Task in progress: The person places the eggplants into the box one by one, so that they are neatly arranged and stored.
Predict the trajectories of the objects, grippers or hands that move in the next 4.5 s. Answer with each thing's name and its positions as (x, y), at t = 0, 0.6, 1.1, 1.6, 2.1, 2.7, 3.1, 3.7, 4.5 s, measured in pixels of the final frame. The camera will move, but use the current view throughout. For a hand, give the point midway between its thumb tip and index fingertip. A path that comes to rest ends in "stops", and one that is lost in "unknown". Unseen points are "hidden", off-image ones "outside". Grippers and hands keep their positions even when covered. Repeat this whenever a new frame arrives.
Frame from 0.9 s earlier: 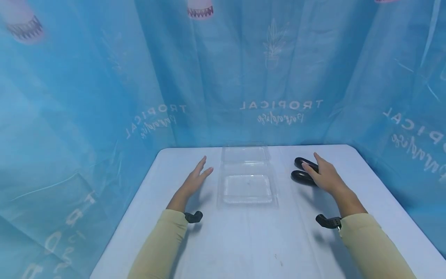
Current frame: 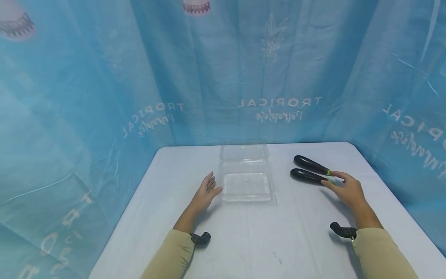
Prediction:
dark purple eggplant with green stem: (308, 177) (308, 177) (308, 178) (308, 178) (306, 175) (303, 167) (287, 163) (265, 164) (247, 171)
left hand: (212, 178) (215, 183) (216, 184) stops
right hand: (320, 176) (318, 181) (319, 182) (319, 183) (318, 179) (316, 172) (299, 167) (276, 166) (257, 169)

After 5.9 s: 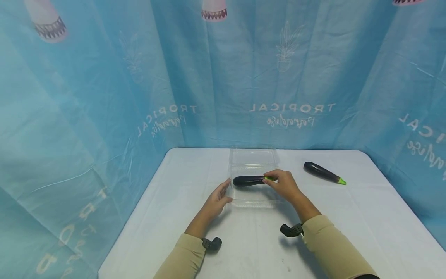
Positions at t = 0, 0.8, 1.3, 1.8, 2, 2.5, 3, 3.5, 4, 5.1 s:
right hand: (258, 178) (258, 178) (260, 176) (261, 175) (263, 174) (282, 168) (302, 165) (331, 167) (330, 175) (328, 178)

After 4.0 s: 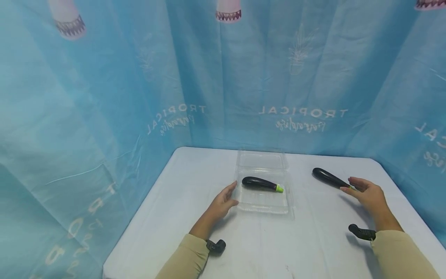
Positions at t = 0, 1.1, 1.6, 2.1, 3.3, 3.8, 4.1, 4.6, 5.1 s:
dark purple eggplant with green stem: (331, 178) (330, 177) (330, 177) (326, 175) (295, 171) (279, 176) (271, 180) (262, 189) (258, 192)
right hand: (339, 182) (337, 185) (338, 185) (333, 181) (306, 175) (290, 178) (282, 182) (273, 190) (268, 191)

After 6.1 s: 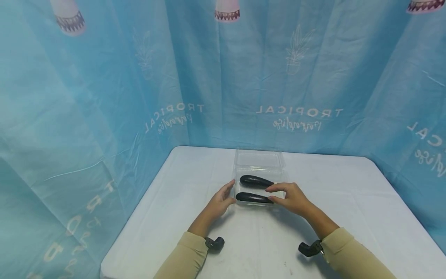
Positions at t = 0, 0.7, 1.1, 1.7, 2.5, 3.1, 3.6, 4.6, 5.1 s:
left hand: (230, 189) (231, 188) (229, 184) (225, 167) (230, 161) (230, 160) (230, 160) (229, 171) (229, 183)
right hand: (262, 194) (264, 189) (276, 179) (289, 168) (282, 164) (283, 162) (282, 164) (283, 169) (283, 185)

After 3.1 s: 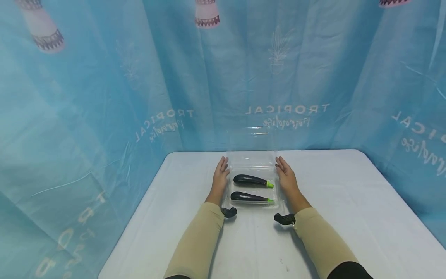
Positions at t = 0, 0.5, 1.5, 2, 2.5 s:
left hand: (221, 162) (222, 162) (220, 173) (221, 184) (221, 186)
right hand: (274, 161) (273, 162) (274, 167) (274, 183) (274, 184)

